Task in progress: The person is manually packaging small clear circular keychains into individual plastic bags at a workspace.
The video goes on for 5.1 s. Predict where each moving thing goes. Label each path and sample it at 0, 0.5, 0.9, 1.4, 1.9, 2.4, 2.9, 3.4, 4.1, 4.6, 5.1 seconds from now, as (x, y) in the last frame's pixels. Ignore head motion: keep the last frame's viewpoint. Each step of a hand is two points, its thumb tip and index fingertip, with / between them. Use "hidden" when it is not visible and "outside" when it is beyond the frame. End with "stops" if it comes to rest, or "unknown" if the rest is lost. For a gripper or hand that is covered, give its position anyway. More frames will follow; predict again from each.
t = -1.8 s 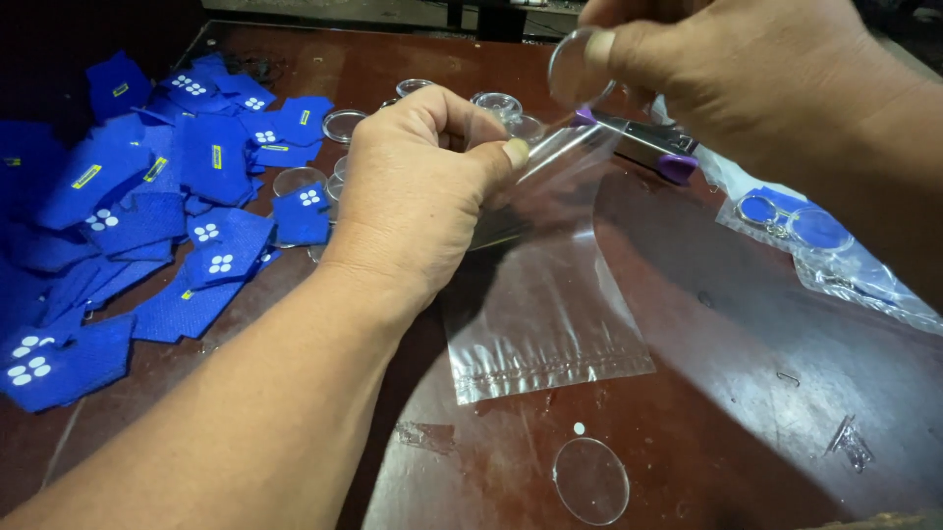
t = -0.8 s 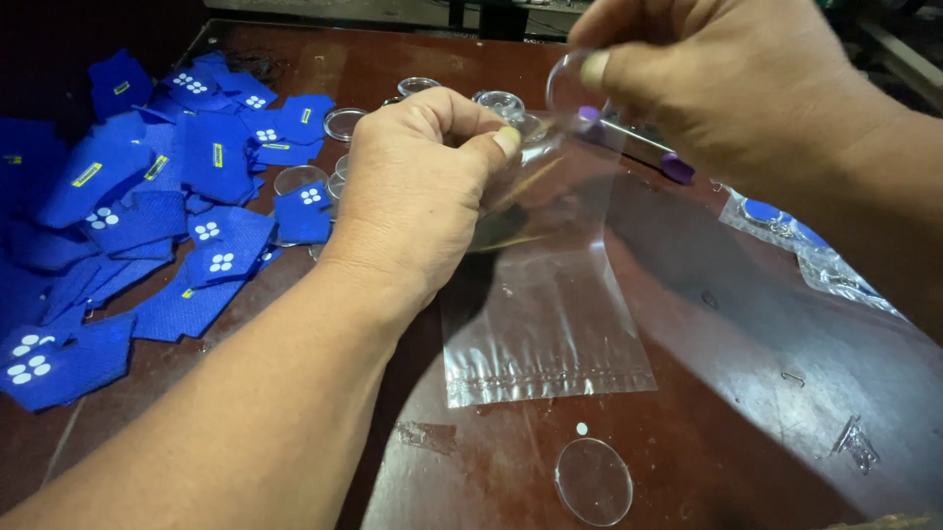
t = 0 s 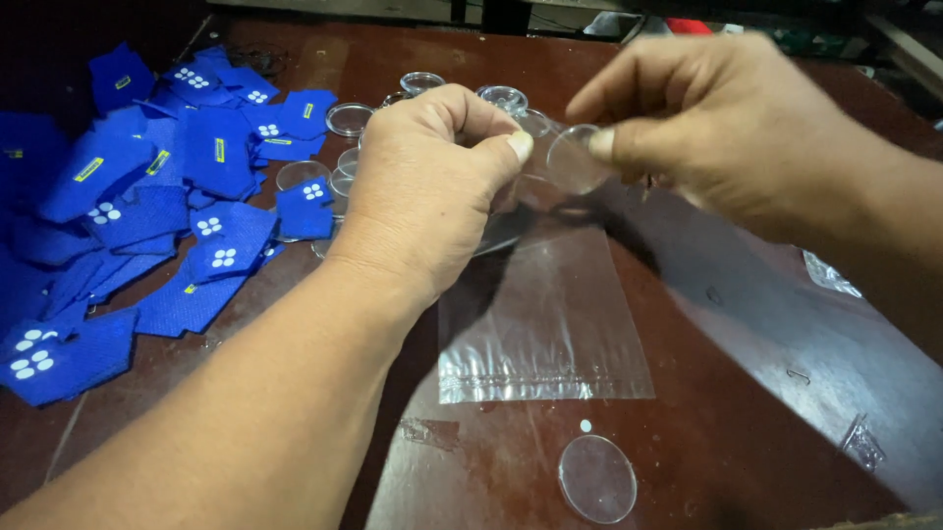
clear plastic bag: (539, 272) (547, 267) (542, 269) (545, 255) (542, 267) (548, 284) (540, 305) (542, 299) (554, 303) (555, 300) (564, 303)
clear round keychain with metal ring: (579, 158) (615, 71) (553, 151) (537, 171) (550, 179) (664, 118) (599, 154) (607, 136) (598, 156) (572, 154) (599, 136)
left hand: (519, 147)/(519, 152) (520, 139)/(519, 144) (520, 136)/(514, 147) (514, 121)/(506, 136) (514, 127)/(513, 139) (524, 163)/(528, 164) (527, 176)/(533, 173) (526, 173)/(532, 177) (533, 161)/(532, 176) (525, 166)/(531, 172) (523, 169)/(527, 186)
right hand: (585, 147)/(569, 127) (620, 40)/(635, 22) (569, 116)/(560, 96) (574, 157)/(570, 144) (538, 192)/(537, 190) (650, 103)/(659, 108) (591, 123)/(570, 113) (602, 132)/(611, 113) (592, 146)/(588, 123) (573, 148)/(569, 107) (594, 128)/(622, 117)

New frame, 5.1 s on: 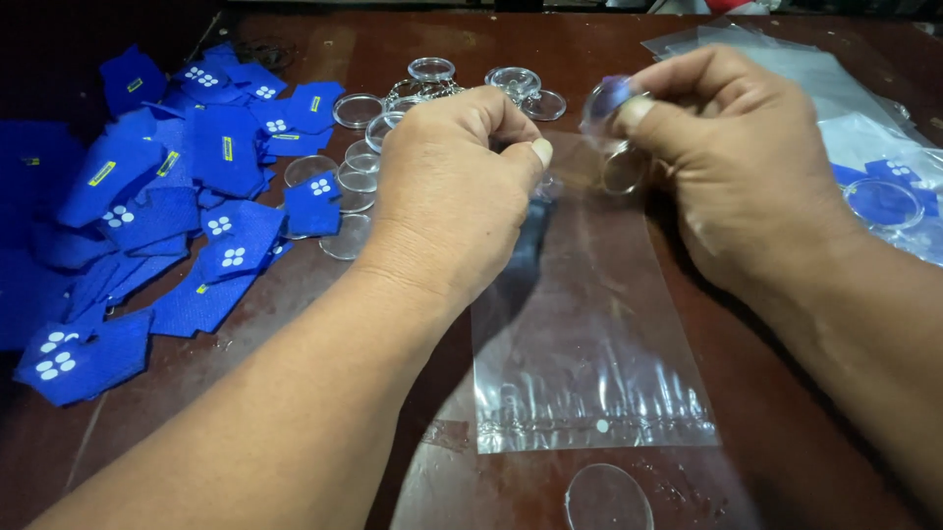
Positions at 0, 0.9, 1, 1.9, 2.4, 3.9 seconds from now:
clear plastic bag: (578, 294) (569, 288) (571, 288) (577, 284) (551, 281) (553, 276)
clear round keychain with metal ring: (613, 115) (602, 121) (631, 96) (627, 89) (579, 149) (608, 129)
left hand: (532, 154)/(536, 172) (551, 153)/(521, 168) (549, 155)/(523, 165) (533, 151)/(517, 164) (531, 127)/(521, 153) (522, 109)/(514, 144)
right hand: (608, 106)/(638, 93) (606, 109)/(619, 96) (646, 79)/(655, 71) (641, 80)/(657, 83) (589, 144)/(600, 146) (630, 93)/(644, 95)

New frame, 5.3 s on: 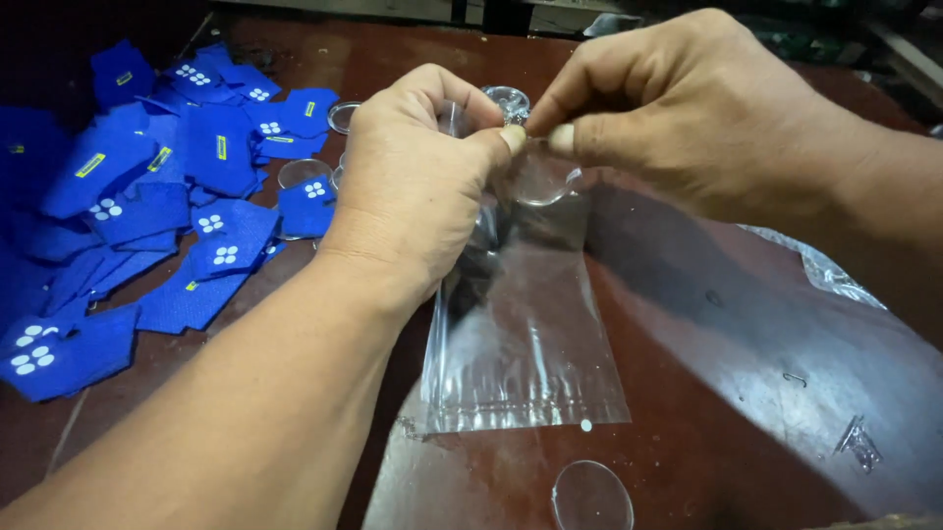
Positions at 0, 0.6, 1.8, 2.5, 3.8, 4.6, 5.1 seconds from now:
clear plastic bag: (525, 277) (535, 281) (547, 280) (555, 235) (562, 222) (570, 246) (554, 263)
clear round keychain with metal ring: (539, 172) (531, 149) (535, 164) (563, 158) (576, 156) (570, 170) (552, 184)
left hand: (522, 136)/(500, 129) (528, 128)/(509, 115) (546, 142)/(531, 111) (526, 115)/(522, 128) (540, 149)/(540, 147) (549, 145)/(537, 133) (543, 163)/(542, 128)
right hand: (554, 140)/(527, 144) (570, 95)/(563, 79) (556, 136)/(575, 107) (583, 113)/(594, 87) (576, 133)/(564, 91) (574, 141)/(590, 135) (583, 97)/(548, 130)

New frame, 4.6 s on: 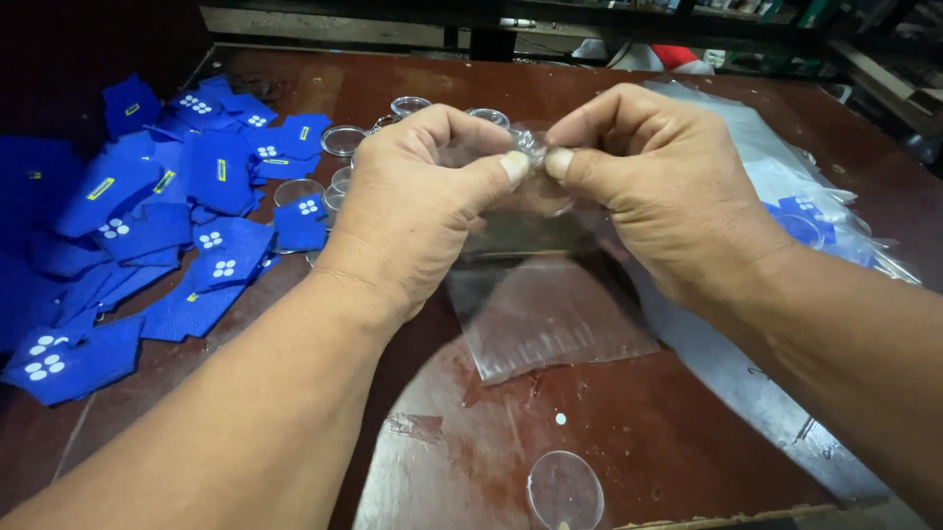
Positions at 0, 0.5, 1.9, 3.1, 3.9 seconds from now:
clear plastic bag: (545, 253) (532, 269) (523, 243) (560, 258) (547, 213)
clear round keychain with metal ring: (542, 184) (527, 197) (540, 196) (508, 242) (498, 213)
left hand: (522, 162)/(511, 151) (518, 178)/(515, 147) (486, 100)/(480, 114) (497, 117)/(488, 158) (516, 168)/(493, 156)
right hand: (545, 158)/(558, 152) (552, 118)/(522, 148) (551, 134)/(551, 149) (551, 141)/(546, 97) (588, 85)/(607, 75)

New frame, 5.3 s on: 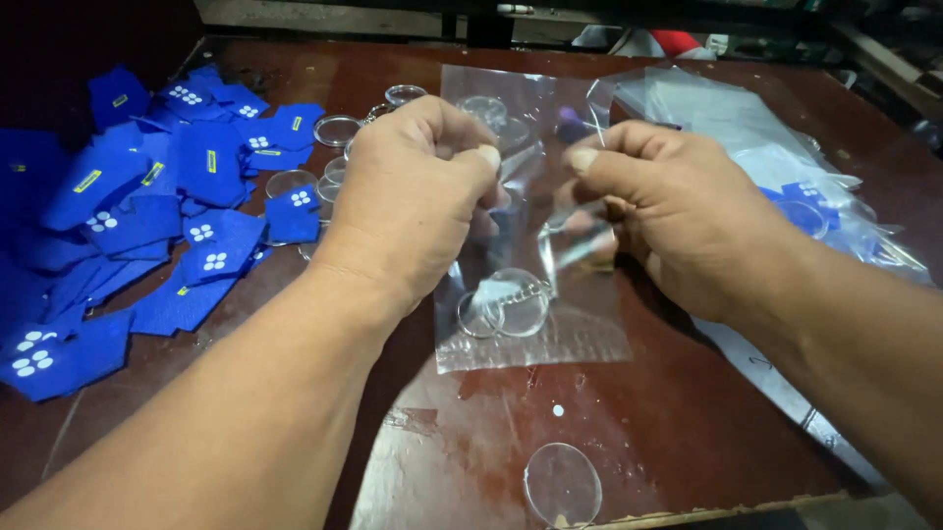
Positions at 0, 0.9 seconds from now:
clear plastic bag: (530, 221) (565, 174)
clear round keychain with metal ring: (510, 303) (534, 252)
left hand: (483, 168)/(498, 155) (500, 151)/(496, 170)
right hand: (569, 159)/(578, 166) (595, 166)/(602, 163)

